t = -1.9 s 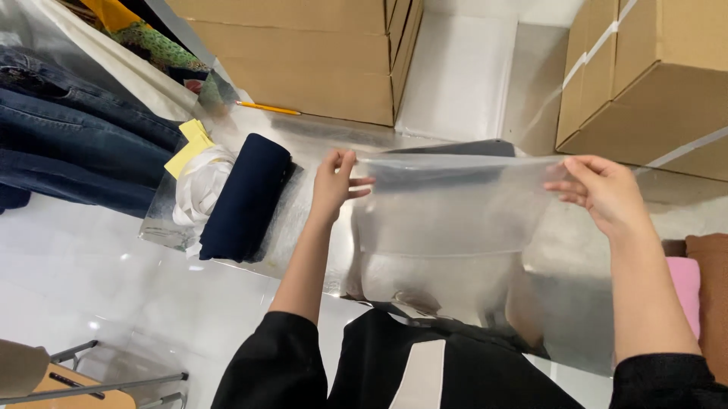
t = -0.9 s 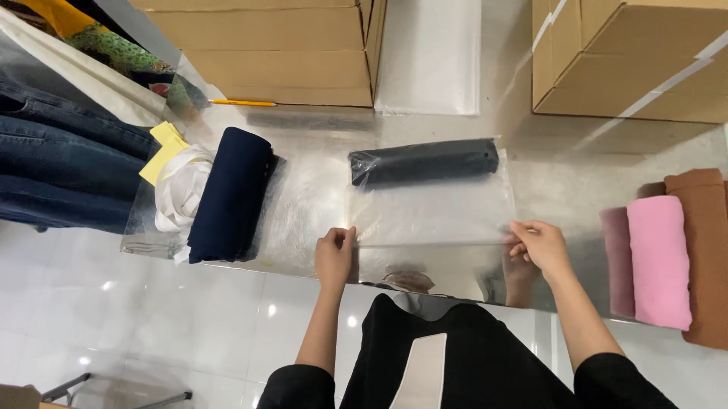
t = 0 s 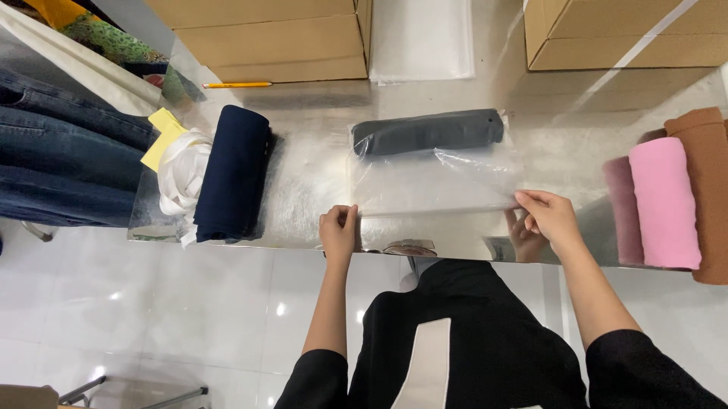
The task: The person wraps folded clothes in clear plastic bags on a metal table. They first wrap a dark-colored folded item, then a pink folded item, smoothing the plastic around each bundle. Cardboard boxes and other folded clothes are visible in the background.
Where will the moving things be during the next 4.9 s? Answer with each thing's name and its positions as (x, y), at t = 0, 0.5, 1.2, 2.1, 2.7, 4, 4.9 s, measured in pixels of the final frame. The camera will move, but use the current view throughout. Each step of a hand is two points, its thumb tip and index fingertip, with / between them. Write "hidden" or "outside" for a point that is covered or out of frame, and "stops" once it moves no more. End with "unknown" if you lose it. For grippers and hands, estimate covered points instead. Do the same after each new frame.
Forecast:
clear plastic bag: (433, 165) (434, 165) (434, 174) (436, 181) (439, 184) (436, 166) (437, 166)
left hand: (356, 207)/(353, 215) (355, 193)/(355, 204) (357, 210)/(355, 220) (421, 207)/(425, 178) (415, 212)/(414, 196) (402, 203)/(395, 178) (371, 153)/(355, 146)
right hand: (520, 196)/(521, 194) (515, 179)/(515, 184) (520, 201)/(520, 204) (509, 204)/(521, 200) (413, 206)/(403, 190) (423, 198)/(417, 175) (490, 126)/(502, 127)

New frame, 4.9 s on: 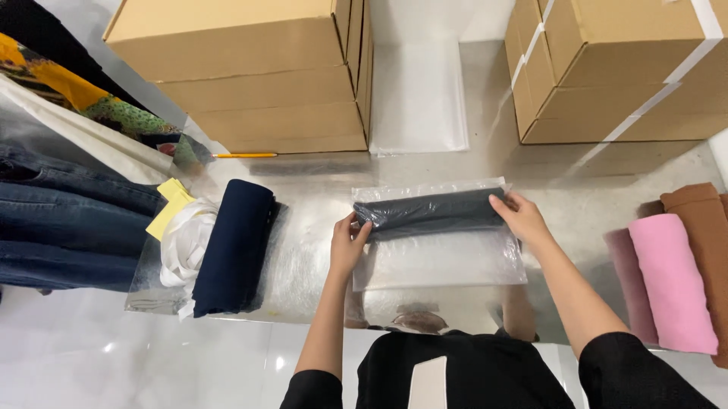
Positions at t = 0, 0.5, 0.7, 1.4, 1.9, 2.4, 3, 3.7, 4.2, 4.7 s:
dark gray rolled garment: (430, 214) (431, 197) stops
left hand: (371, 222)/(355, 214) (380, 210)/(359, 197) (378, 210)/(357, 196) (364, 253)/(350, 242) (363, 264)/(370, 246) (404, 259)/(408, 242) (401, 264)/(398, 240) (361, 243)/(345, 226) (358, 227)/(355, 234) (363, 226)/(365, 232)
right hand: (488, 198)/(500, 196) (484, 199)/(496, 189) (484, 197)/(500, 190) (517, 247)/(526, 234) (428, 259)/(419, 246) (409, 264)/(407, 249) (483, 260)/(483, 233) (506, 229)/(510, 219) (509, 221)/(519, 223) (504, 220)/(502, 223)

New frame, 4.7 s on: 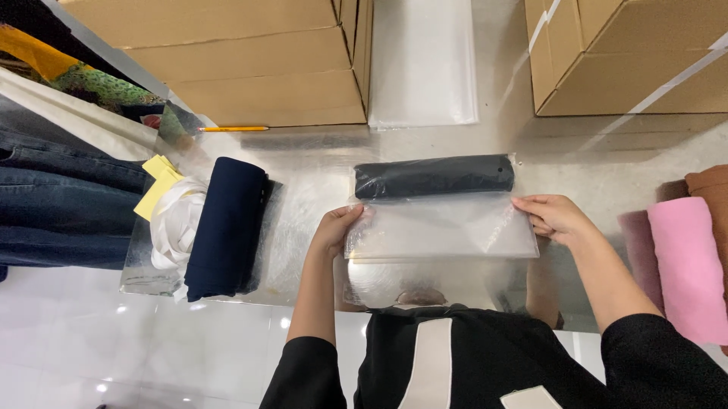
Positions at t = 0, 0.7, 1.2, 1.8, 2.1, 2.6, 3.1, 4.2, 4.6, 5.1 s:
dark gray rolled garment: (433, 177) (433, 177) (433, 177) (434, 168) (436, 163) (435, 197) (437, 197) (435, 206) stops
clear plastic bag: (439, 208) (437, 208) (437, 205) (436, 174) (436, 168) (435, 201) (437, 202) (435, 211) stops
left hand: (362, 208)/(364, 213) (358, 211)/(358, 207) (352, 197)/(353, 202) (342, 179)/(347, 182) (345, 185)/(344, 192) (350, 220)/(354, 221) (353, 221)/(351, 227) (372, 197)/(364, 193) (418, 197)/(415, 190) (414, 203)/(407, 189)
right hand: (514, 202)/(511, 205) (518, 205)/(516, 202) (517, 187)/(514, 193) (526, 166)/(522, 170) (529, 174)/(531, 178) (523, 209)/(522, 210) (521, 209)/(521, 211) (485, 177)/(492, 165) (429, 189)/(433, 191) (430, 188)/(433, 192)

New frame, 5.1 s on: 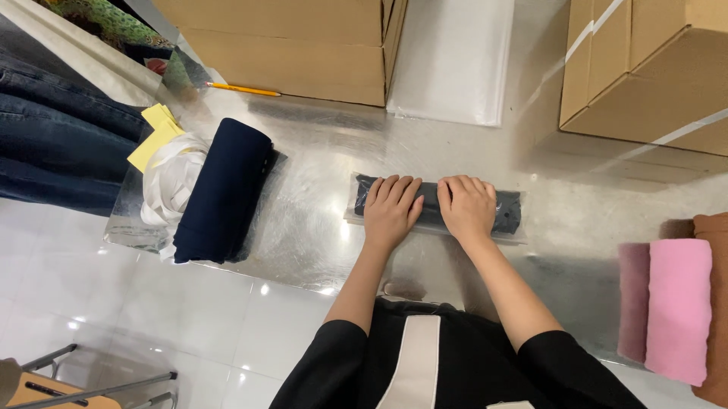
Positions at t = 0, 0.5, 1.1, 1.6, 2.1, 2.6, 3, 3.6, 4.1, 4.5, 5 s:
dark gray rolled garment: (438, 204) (438, 206) (438, 210) (437, 220) (441, 222) (437, 223) (501, 221) (596, 234) (596, 235) (588, 231) (588, 229)
clear plastic bag: (437, 208) (437, 209) (438, 210) (435, 218) (437, 221) (432, 222) (493, 219) (589, 235) (589, 236) (581, 232) (582, 231)
left hand: (422, 195)/(418, 179) (421, 197)/(417, 182) (414, 214)/(408, 189) (388, 223)/(347, 211) (417, 238)/(414, 239) (416, 234)/(416, 237) (479, 250)/(474, 233) (462, 252)/(462, 221) (465, 257)/(466, 220) stops
right hand: (440, 182)/(443, 187) (436, 184)/(447, 187) (426, 228)/(448, 198) (426, 253)/(456, 212) (435, 258)/(461, 221) (447, 271)/(469, 226) (500, 271)/(542, 241) (580, 273)/(640, 263) (575, 273)/(639, 262) (571, 274)/(634, 257) (566, 275)/(614, 248)

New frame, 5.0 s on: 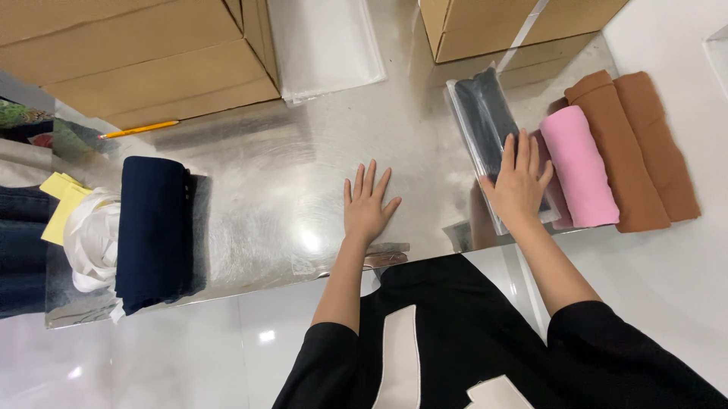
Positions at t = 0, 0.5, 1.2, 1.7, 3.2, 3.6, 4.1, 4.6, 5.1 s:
clear plastic bag: hidden hidden hidden (324, 37) (357, 156) (357, 184) (364, 134) (378, 141) (379, 142)
left hand: (400, 198)/(389, 170) (399, 197)/(383, 166) (368, 154)/(359, 132) (362, 149)/(352, 129) (334, 203)/(342, 197) (312, 204)/(313, 194) (336, 234)/(335, 233) (373, 244)/(373, 242) (456, 240)/(457, 231)
right hand: (485, 178)/(509, 139) (467, 158)/(484, 124) (377, 93)/(381, 75) (377, 78)/(382, 78) (381, 218)/(374, 217) (425, 167)/(424, 176) (422, 60)/(452, 25) (462, 195)/(463, 186) (465, 227)/(468, 236)

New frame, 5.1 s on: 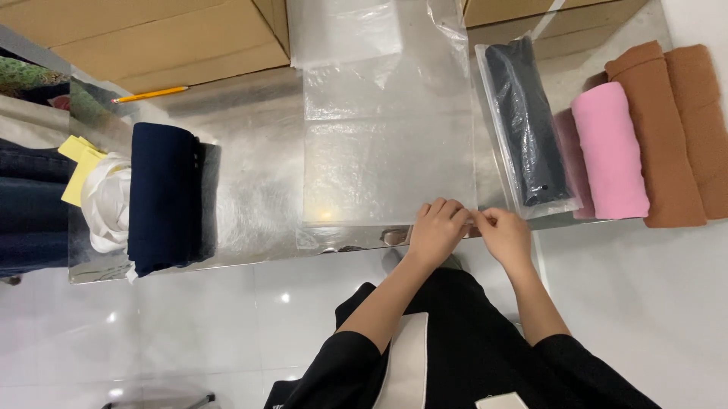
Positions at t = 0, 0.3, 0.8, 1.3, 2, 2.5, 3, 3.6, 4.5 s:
clear plastic bag: (389, 117) (387, 119) (378, 113) (377, 112) (377, 115) (376, 123) (373, 148) (387, 129) (402, 110)
left hand: (462, 226)/(464, 217) (465, 220)/(463, 219) (422, 206)/(418, 215) (301, 221)/(295, 231) (371, 213)/(369, 196) (372, 199)/(379, 180) (365, 199)/(372, 168) (370, 202)/(375, 176) (408, 215)/(410, 179)
right hand: (473, 212)/(476, 222) (475, 212)/(475, 223) (463, 199)/(462, 209) (474, 185)/(473, 198) (486, 190)/(476, 207) (385, 206)/(387, 204) (351, 143)/(366, 102) (349, 125)/(354, 71) (603, 190)/(636, 175)

